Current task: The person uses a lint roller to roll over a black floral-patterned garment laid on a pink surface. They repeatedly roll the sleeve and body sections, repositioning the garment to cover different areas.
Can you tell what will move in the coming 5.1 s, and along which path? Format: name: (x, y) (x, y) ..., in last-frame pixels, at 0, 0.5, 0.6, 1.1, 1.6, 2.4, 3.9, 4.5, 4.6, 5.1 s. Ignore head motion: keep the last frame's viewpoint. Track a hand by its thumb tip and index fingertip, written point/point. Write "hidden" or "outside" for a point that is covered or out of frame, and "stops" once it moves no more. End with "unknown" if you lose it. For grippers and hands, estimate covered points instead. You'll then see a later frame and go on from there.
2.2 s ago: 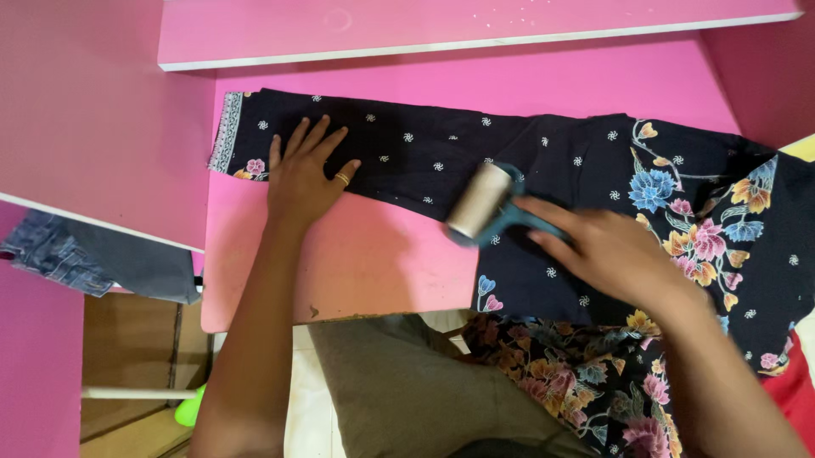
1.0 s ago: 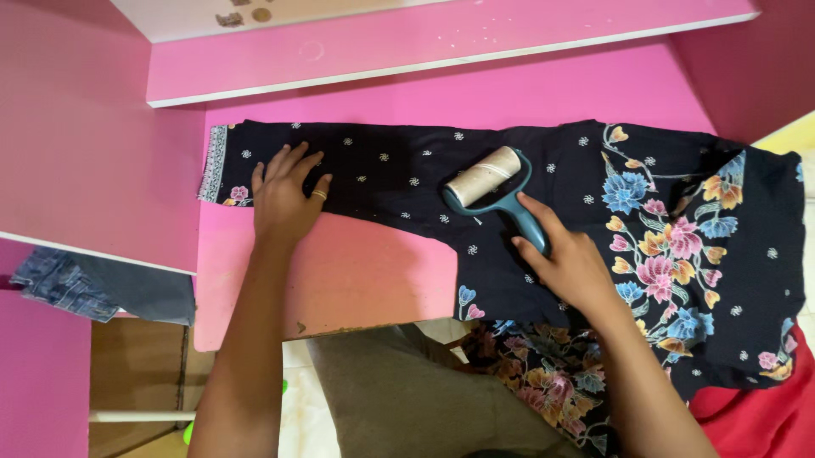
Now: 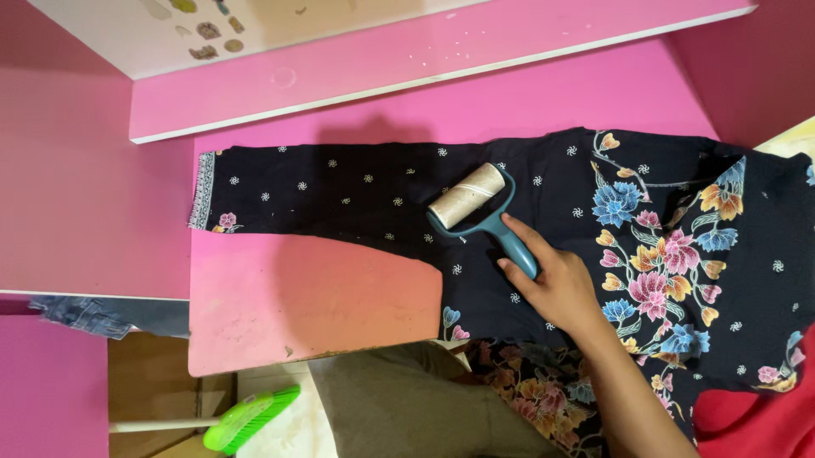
teal lint roller: (474, 204) (484, 258) (488, 257) (497, 246) (484, 233) (463, 231) (515, 222) (541, 263) (540, 257) (489, 287)
black floral garment: (605, 248) (605, 248) (605, 248) (605, 248) (605, 248) (605, 248) (605, 248) (616, 254) (613, 243) (589, 259)
left hand: (232, 340)/(218, 339) (309, 212)/(287, 198) (394, 182)/(392, 170) (420, 199)/(420, 161) (423, 182)/(415, 149) (419, 174)/(417, 137) (415, 178)/(412, 141) (349, 190)/(310, 161) (337, 212)/(300, 182) (259, 315)/(243, 307)
right hand: (501, 263)/(508, 214) (511, 264)/(519, 214) (511, 264)/(518, 215) (508, 271)/(517, 223) (510, 271)/(522, 223) (516, 268)/(525, 217) (557, 285)/(571, 232) (567, 300)/(584, 270) (566, 295)/(577, 269) (525, 319)/(528, 296)

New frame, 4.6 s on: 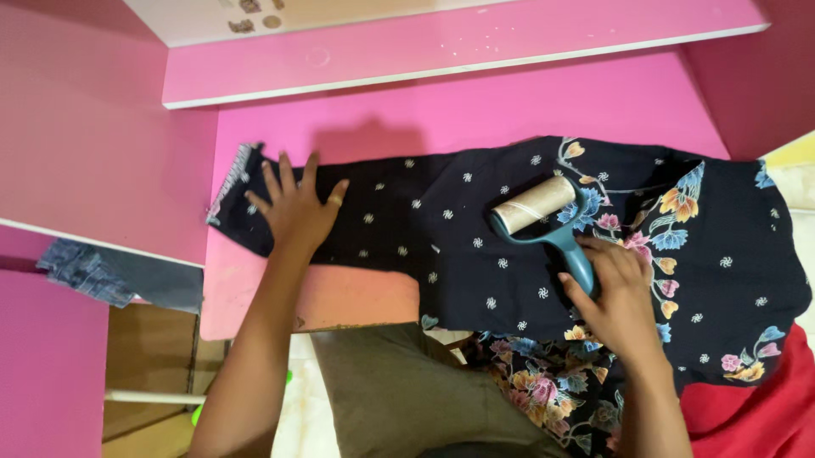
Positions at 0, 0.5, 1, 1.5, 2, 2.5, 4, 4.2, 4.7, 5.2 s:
teal lint roller: (541, 214) (495, 241) (392, 264) (475, 226) (516, 143) (500, 115) (416, 229) stops
black floral garment: (611, 229) (587, 242) (524, 270) (492, 274) (474, 248) (476, 224) (495, 221) (498, 220) (495, 222) (474, 219)
left hand: (345, 186)/(311, 154) (263, 279)/(247, 270) (215, 281)/(183, 269) (393, 268)/(385, 224) (367, 220)/(364, 174) (377, 187)/(366, 139) (420, 152)/(417, 130) (483, 141)/(490, 111) (466, 136)/(475, 134) (353, 174)/(353, 141)
right hand: (563, 277)/(575, 253) (521, 298)/(525, 278) (439, 302)/(445, 270) (531, 268)/(539, 242) (559, 189)/(569, 158) (539, 156)/(553, 122) (537, 127)/(545, 87) (540, 122)/(547, 87) (547, 117)/(551, 88) (549, 116)/(553, 87)

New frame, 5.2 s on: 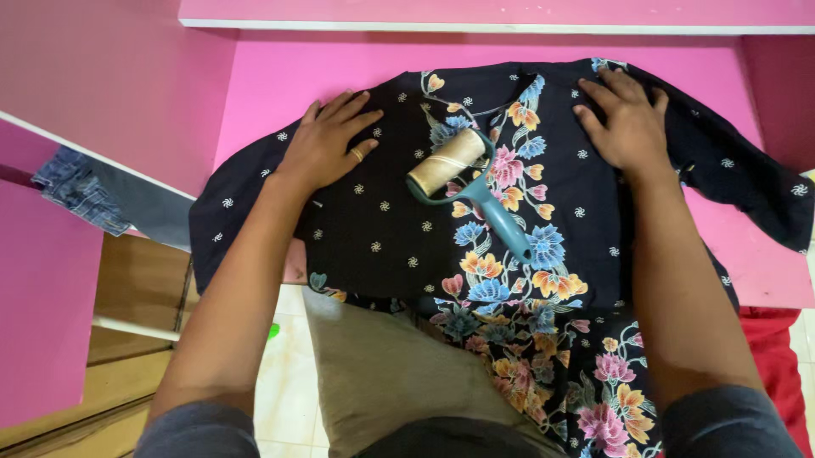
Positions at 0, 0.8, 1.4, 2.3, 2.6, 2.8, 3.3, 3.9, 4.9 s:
teal lint roller: (456, 170) (412, 163) (398, 139) (419, 149) (393, 105) (394, 117) (401, 126) (424, 187) (376, 147)
left hand: (375, 144)/(380, 110) (364, 134)/(364, 111) (346, 123)/(344, 107) (329, 110)/(336, 98) (328, 107)/(335, 97) (328, 107)/(335, 98) (331, 107)/(337, 99) (331, 108)/(338, 101) (339, 111)/(343, 104)
right hand: (578, 112)/(585, 84) (476, 214)/(470, 172) (441, 190)/(433, 147) (466, 190)/(460, 154) (423, 161)/(418, 109) (422, 173)/(417, 121) (425, 209)/(427, 140) (477, 239)/(474, 192) (415, 206)/(404, 154)

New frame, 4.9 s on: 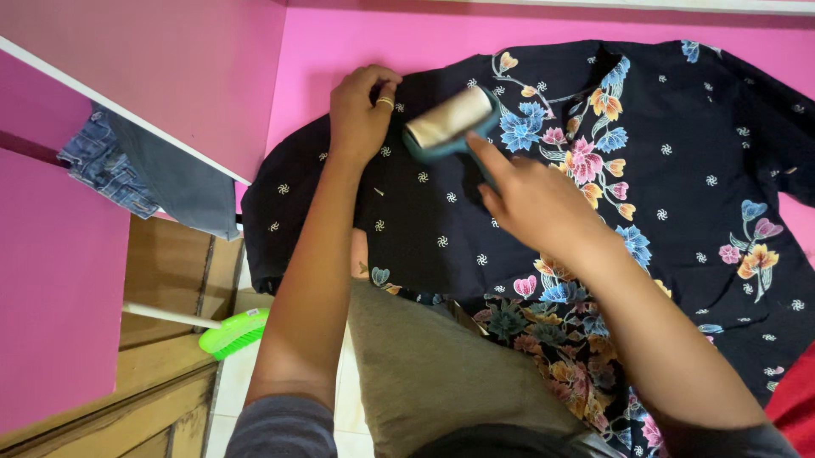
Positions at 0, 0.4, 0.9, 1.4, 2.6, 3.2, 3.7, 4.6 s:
teal lint roller: (455, 125) (471, 165) (395, 225) (456, 222) (537, 215) stops
black floral garment: (588, 184) (588, 184) (588, 184) (588, 184) (588, 184) (563, 206) (556, 203) (509, 193)
left hand: (390, 84)/(394, 77) (392, 83)/(395, 77) (396, 82)/(397, 77) (397, 79)/(399, 75) (396, 85)/(396, 80) (395, 91)/(395, 87) (395, 95)/(395, 90) (344, 136)/(338, 111)
right hand: (481, 190)/(471, 132) (496, 226)/(491, 171) (473, 266)/(431, 222) (554, 216)/(498, 205) (743, 301)/(745, 287) (623, 314)/(629, 301) (586, 284)/(591, 262) (543, 139)/(551, 88)

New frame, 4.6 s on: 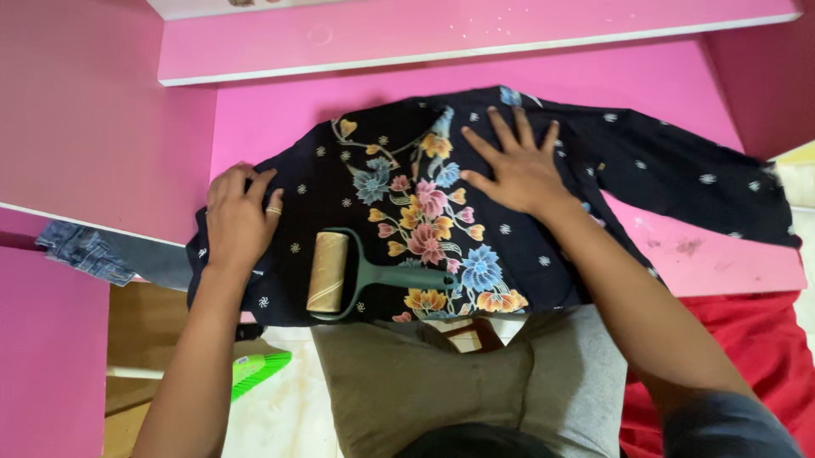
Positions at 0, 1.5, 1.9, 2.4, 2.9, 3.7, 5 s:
teal lint roller: (341, 272) (277, 288) (374, 310) (296, 249) (434, 254) (382, 187) (427, 205)
black floral garment: (433, 229) (406, 222) stops
left hand: (281, 192)/(272, 171) (381, 168)/(378, 137) (406, 159)/(382, 145) (395, 140)/(388, 132) (398, 148)/(404, 132) (392, 141)/(405, 128) (397, 148)/(403, 119)
right hand: (463, 176)/(466, 129) (371, 296)/(335, 262) (462, 368)/(440, 306) (397, 301)/(385, 250) (507, 313)/(517, 267) (454, 220)/(454, 184) (501, 259)/(498, 219)

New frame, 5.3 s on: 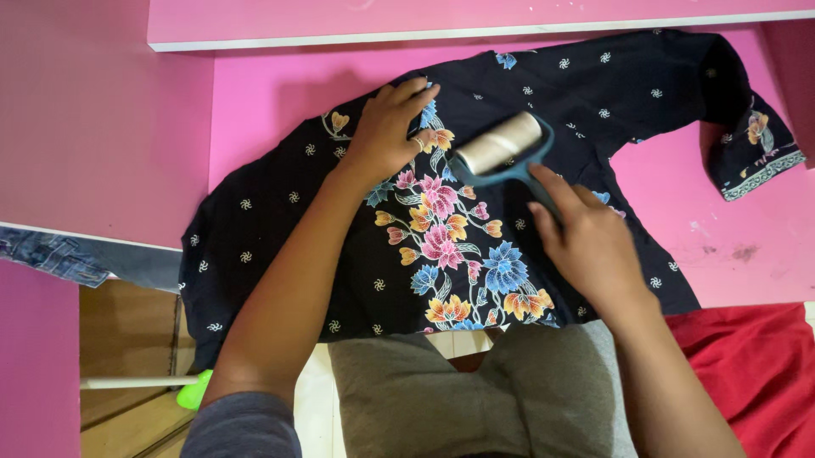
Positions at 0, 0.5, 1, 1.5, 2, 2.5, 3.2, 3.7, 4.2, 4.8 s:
teal lint roller: (504, 150) (487, 124) (550, 217) (471, 109) (462, 86) (525, 186) (516, 183) (496, 175) stops
left hand: (431, 139)/(435, 89) (428, 131)/(425, 96) (422, 132)/(436, 93) (417, 122)/(430, 90) (400, 115)/(406, 66) (423, 117)/(420, 87) (434, 135)/(431, 99) stops
right hand: (531, 207)/(534, 166) (519, 167)/(521, 123) (595, 265)/(586, 219) (500, 161)/(501, 120) (488, 137)/(490, 89) (564, 229)/(560, 185) (549, 238)/(546, 186) (509, 263)/(523, 199) (650, 261)/(667, 253) (634, 232)/(651, 225)

